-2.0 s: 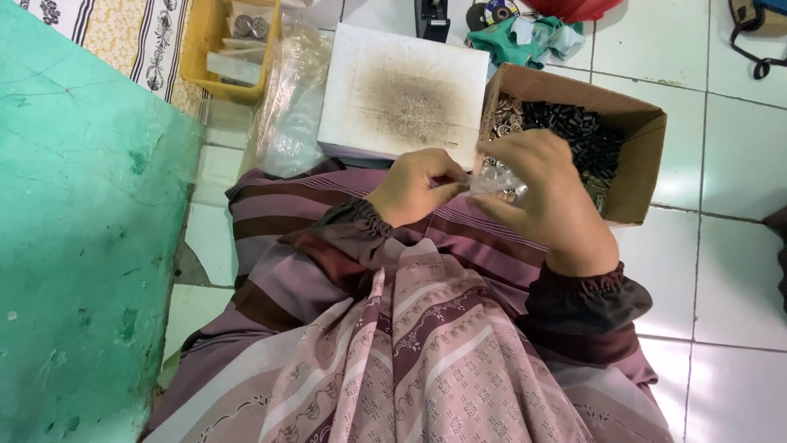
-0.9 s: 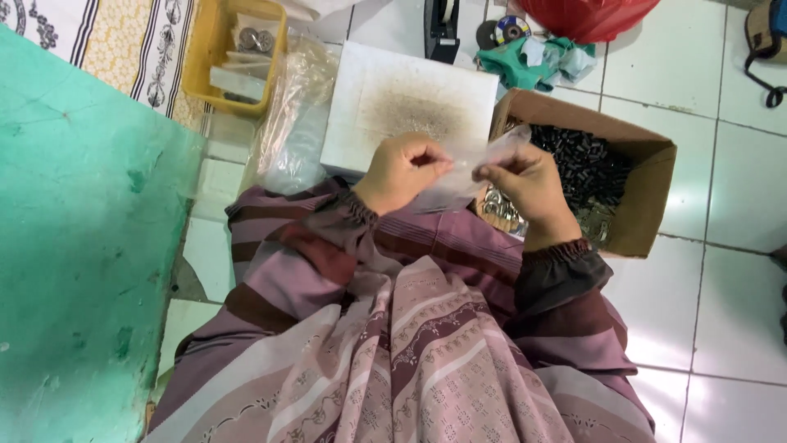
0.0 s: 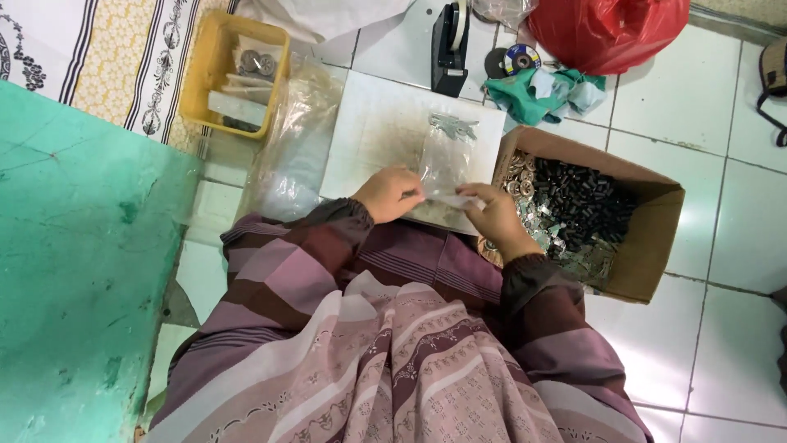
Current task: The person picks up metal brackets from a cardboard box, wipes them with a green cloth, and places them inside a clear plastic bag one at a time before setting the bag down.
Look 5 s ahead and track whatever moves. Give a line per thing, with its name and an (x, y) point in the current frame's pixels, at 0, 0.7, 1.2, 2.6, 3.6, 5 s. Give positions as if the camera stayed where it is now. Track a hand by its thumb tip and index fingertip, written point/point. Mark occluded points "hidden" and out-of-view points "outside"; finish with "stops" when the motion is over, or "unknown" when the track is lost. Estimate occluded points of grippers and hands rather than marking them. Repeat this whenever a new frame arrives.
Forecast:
clear plastic bag of small metal brackets: (446, 162) (442, 186) (442, 187) (441, 184) (443, 184) (443, 175)
left hand: (423, 192)/(416, 197) (439, 189)/(450, 163) (437, 196)/(447, 165) (438, 182)/(450, 147) (417, 215)/(430, 194) (419, 205)/(421, 198)
right hand: (463, 207)/(457, 194) (439, 200)/(453, 167) (438, 204)/(451, 169) (441, 178)/(454, 147) (449, 216)/(456, 185) (459, 214)/(464, 222)

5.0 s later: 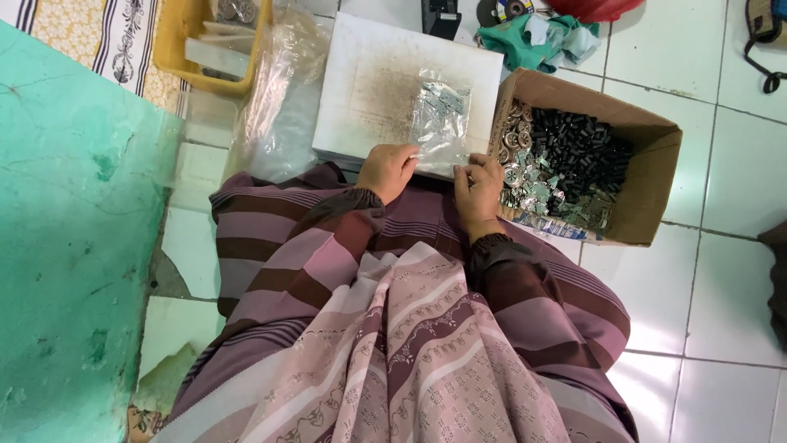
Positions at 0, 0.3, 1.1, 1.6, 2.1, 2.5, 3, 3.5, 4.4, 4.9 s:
left hand: (416, 157)/(418, 149) (417, 157)/(422, 141) (430, 171)/(430, 161) (427, 171)/(431, 156) (427, 160)/(428, 152) (422, 154)/(421, 148) (428, 170)/(432, 139) (431, 156)/(429, 116) (420, 165)/(414, 159) (427, 157)/(421, 156)
right hand: (456, 167)/(461, 175) (453, 167)/(461, 177) (436, 172)/(440, 153) (429, 192)/(446, 151) (443, 172)/(441, 162) (450, 167)/(450, 150) (454, 148)/(468, 131) (470, 127)/(472, 122) (456, 163)/(470, 146) (445, 169)/(453, 153)

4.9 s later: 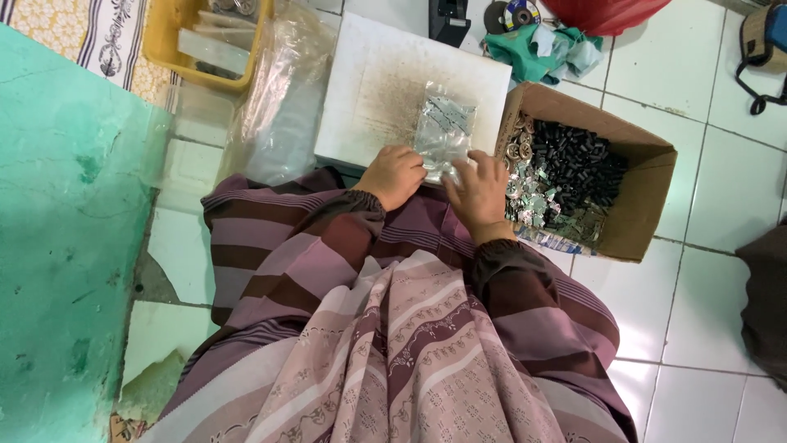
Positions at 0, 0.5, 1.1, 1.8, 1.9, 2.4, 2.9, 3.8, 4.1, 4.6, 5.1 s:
clear plastic bag of small metal brackets: (444, 133) (442, 133) (438, 138) (441, 140) (441, 140) (437, 140) (438, 147) (437, 149) stops
left hand: (428, 164)/(421, 163) (436, 166)/(422, 165) (413, 179)/(413, 180) (423, 161)/(415, 165) (428, 169)/(420, 173) (424, 163)/(410, 176) (420, 166)/(419, 166) (433, 156)/(417, 165) (428, 172)/(412, 175) (420, 158)/(416, 163) (426, 193)/(443, 169)
right hand: (444, 176)/(453, 160) (447, 179)/(446, 174) (450, 184)/(448, 183) (452, 179)/(458, 169) (452, 178)/(458, 168) (440, 185)/(442, 176) (453, 181)/(456, 169) (450, 181)/(451, 177) (451, 183)/(450, 183) (450, 176)/(450, 170) (447, 176)/(452, 171)

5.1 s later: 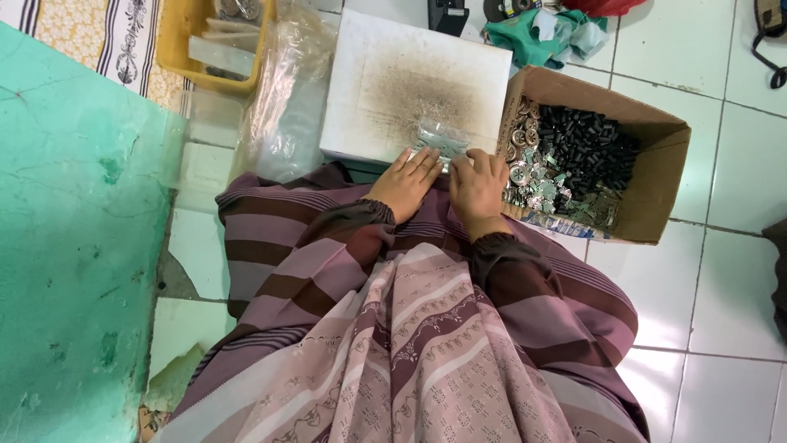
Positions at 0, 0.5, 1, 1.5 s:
right hand: (449, 166)/(455, 161) (446, 180)/(454, 152) (433, 194)/(452, 157) (487, 87)/(489, 79)

